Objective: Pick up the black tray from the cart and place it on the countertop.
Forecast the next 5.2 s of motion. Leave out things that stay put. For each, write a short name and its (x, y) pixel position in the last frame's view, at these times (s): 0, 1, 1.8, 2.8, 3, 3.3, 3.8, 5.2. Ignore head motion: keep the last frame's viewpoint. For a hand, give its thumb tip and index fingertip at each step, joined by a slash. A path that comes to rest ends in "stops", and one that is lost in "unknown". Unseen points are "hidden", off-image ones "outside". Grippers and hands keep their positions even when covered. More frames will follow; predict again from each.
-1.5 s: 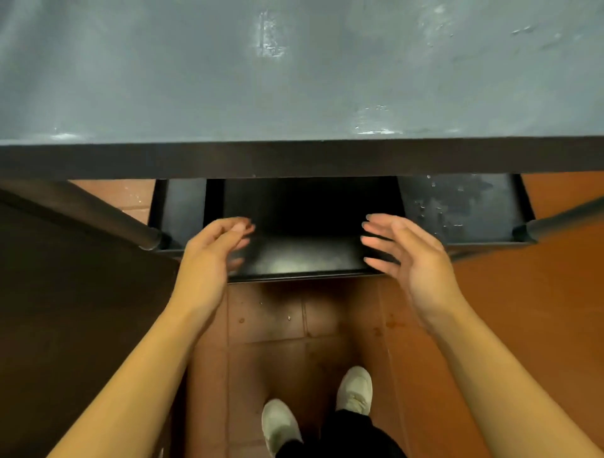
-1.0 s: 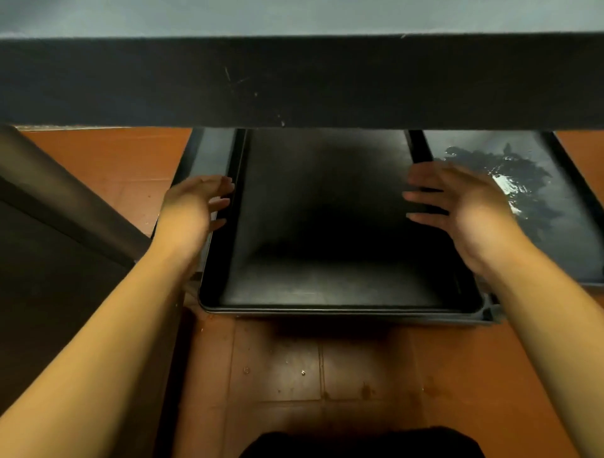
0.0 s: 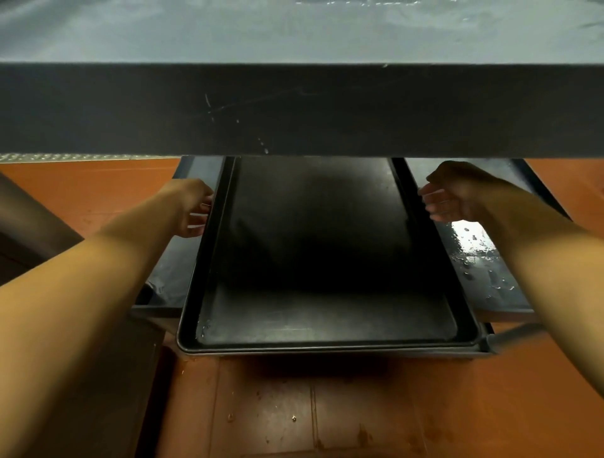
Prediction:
black tray: (319, 217) (331, 216) (334, 223) outside hidden hidden hidden hidden
left hand: (212, 196)/(217, 206) (216, 203)/(204, 198) (216, 208)/(218, 207) (162, 290)/(148, 283) (129, 352)/(100, 362) unknown
right hand: (428, 183)/(423, 195) (417, 206)/(421, 202) (430, 201)/(431, 194) (522, 302)/(511, 283) (590, 349)/(588, 334) outside unknown

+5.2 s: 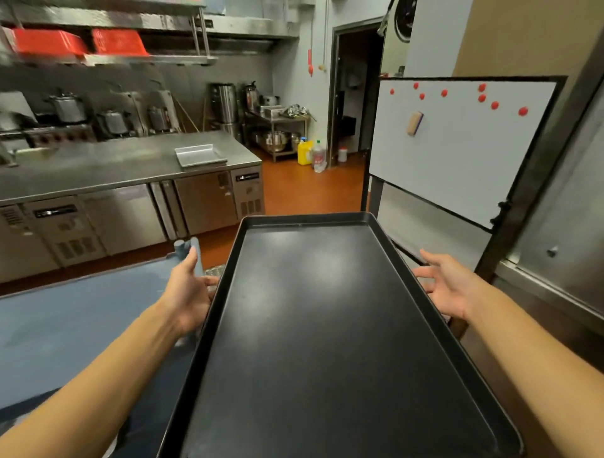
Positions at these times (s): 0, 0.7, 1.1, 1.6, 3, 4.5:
black tray: (326, 316) (304, 169) (265, 146) (233, 127) (201, 132) (199, 150)
left hand: (203, 245)/(237, 281) (243, 192)/(250, 188) (218, 166)/(222, 163) (197, 145)/(203, 139) (175, 140)/(178, 139) (177, 158)/(178, 158)
right hand: (415, 253)/(402, 277) (350, 178)/(338, 172) (303, 157)/(296, 154) (267, 140)/(261, 138) (227, 140)/(222, 141) (220, 149)/(218, 150)

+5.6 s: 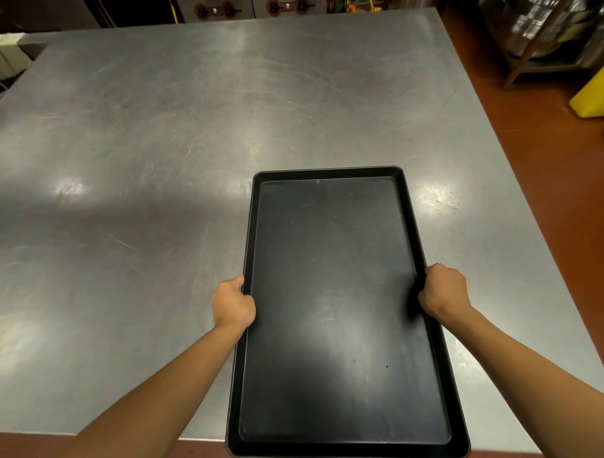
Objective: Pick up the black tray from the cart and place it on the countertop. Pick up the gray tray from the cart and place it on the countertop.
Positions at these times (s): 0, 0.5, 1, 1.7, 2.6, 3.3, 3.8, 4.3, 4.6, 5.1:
black tray: (338, 295) (337, 303) (391, 397) (391, 397) hidden hidden hidden hidden hidden hidden
left hand: (238, 301)/(239, 276) (248, 294)/(244, 288) (224, 58)/(208, 41) unknown
right hand: (433, 297)/(428, 291) (418, 291)/(434, 282) (576, 73)/(553, 32) unknown

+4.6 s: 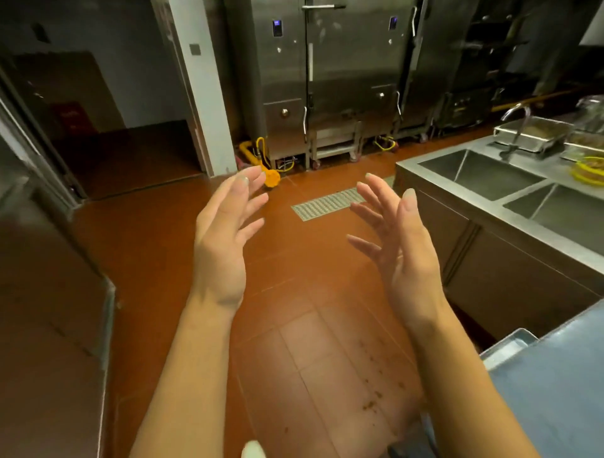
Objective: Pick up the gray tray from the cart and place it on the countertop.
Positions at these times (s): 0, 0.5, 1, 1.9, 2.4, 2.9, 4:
gray tray: (508, 349) (508, 349) (508, 349) (508, 349) (508, 349) (508, 349) (531, 365)
left hand: (242, 179)/(260, 164) (351, 159)/(366, 165) (479, 166)/(493, 177) (544, 275)/(557, 286) (559, 329)/(564, 336) outside outside/(585, 373)
right hand: (406, 193)/(370, 172) (403, 191)/(402, 194) (524, 198)/(524, 208) (536, 284)/(539, 284) (511, 368)/(518, 369) (558, 450)/(544, 456) (527, 435)/(528, 421)

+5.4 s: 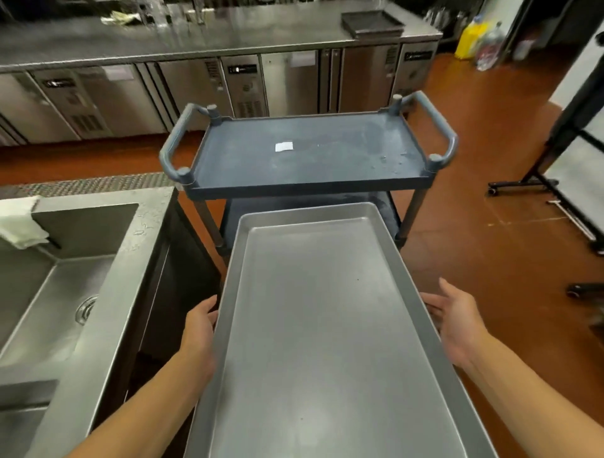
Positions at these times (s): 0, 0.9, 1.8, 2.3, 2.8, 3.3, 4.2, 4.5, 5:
gray tray: (326, 330) outside outside outside outside outside outside outside (373, 12)
left hand: (221, 300)/(237, 306) (468, 121)/(495, 154) (484, 1)/(481, 29) outside/(455, 4) outside outside outside outside/(354, 10) (348, 15)/(345, 30)
right hand: (435, 279)/(405, 299) outside outside outside outside outside outside/(398, 1) outside/(395, 5) (395, 0)/(393, 13)

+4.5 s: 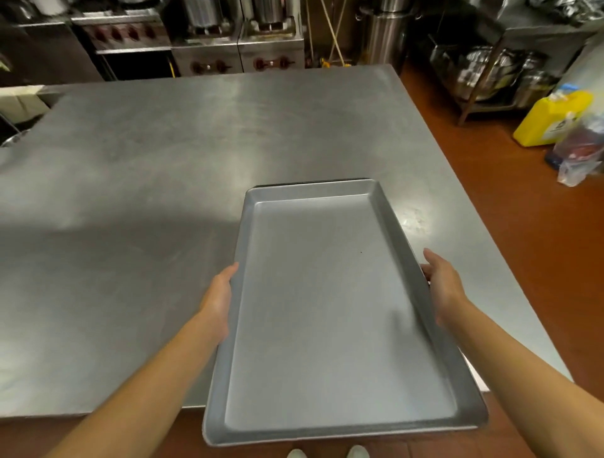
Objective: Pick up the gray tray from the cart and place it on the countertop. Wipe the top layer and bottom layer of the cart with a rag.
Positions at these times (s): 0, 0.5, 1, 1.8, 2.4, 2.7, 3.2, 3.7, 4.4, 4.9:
gray tray: (328, 295) (326, 280) (323, 277) (309, 304) (309, 304) hidden hidden hidden hidden hidden
left hand: (244, 262)/(254, 276) (246, 262)/(247, 276) (231, 273)/(234, 280) (71, 43)/(93, 39) unknown
right hand: (425, 250)/(406, 269) (409, 244)/(401, 263) (405, 251)/(389, 272) (393, 59)/(366, 43) unknown

